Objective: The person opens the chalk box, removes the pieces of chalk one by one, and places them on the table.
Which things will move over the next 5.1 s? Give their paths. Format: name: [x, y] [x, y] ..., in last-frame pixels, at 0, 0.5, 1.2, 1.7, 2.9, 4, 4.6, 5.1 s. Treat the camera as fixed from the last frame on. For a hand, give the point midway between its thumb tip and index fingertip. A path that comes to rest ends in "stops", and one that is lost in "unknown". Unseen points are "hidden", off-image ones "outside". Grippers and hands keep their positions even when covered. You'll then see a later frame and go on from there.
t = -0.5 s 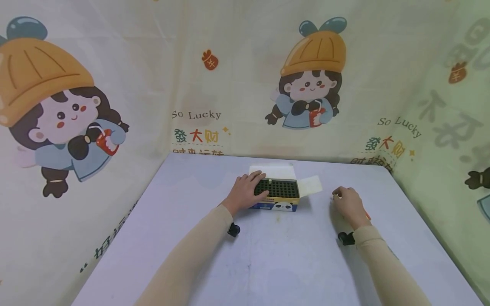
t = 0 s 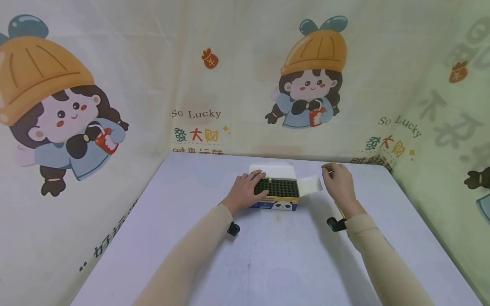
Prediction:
pale chalk stick: [270, 181] [270, 181] [270, 181] hidden hidden [276, 175] [280, 171] [286, 171]
right hand: [326, 170] [301, 175] [284, 178] [274, 180] [271, 181] [273, 173] [275, 167] [280, 168]

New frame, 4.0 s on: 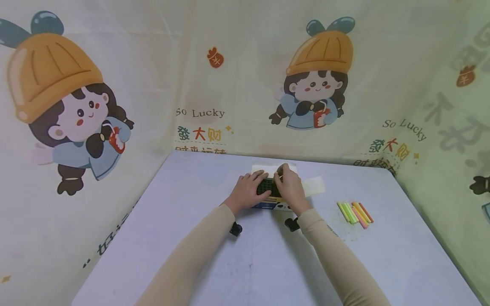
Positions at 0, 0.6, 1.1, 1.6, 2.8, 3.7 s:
pale chalk stick: [279, 176] [284, 172] [290, 172] [298, 171] [328, 188] [334, 199]
right hand: [276, 174] [279, 168] [284, 168] [293, 169] [325, 184] [334, 199]

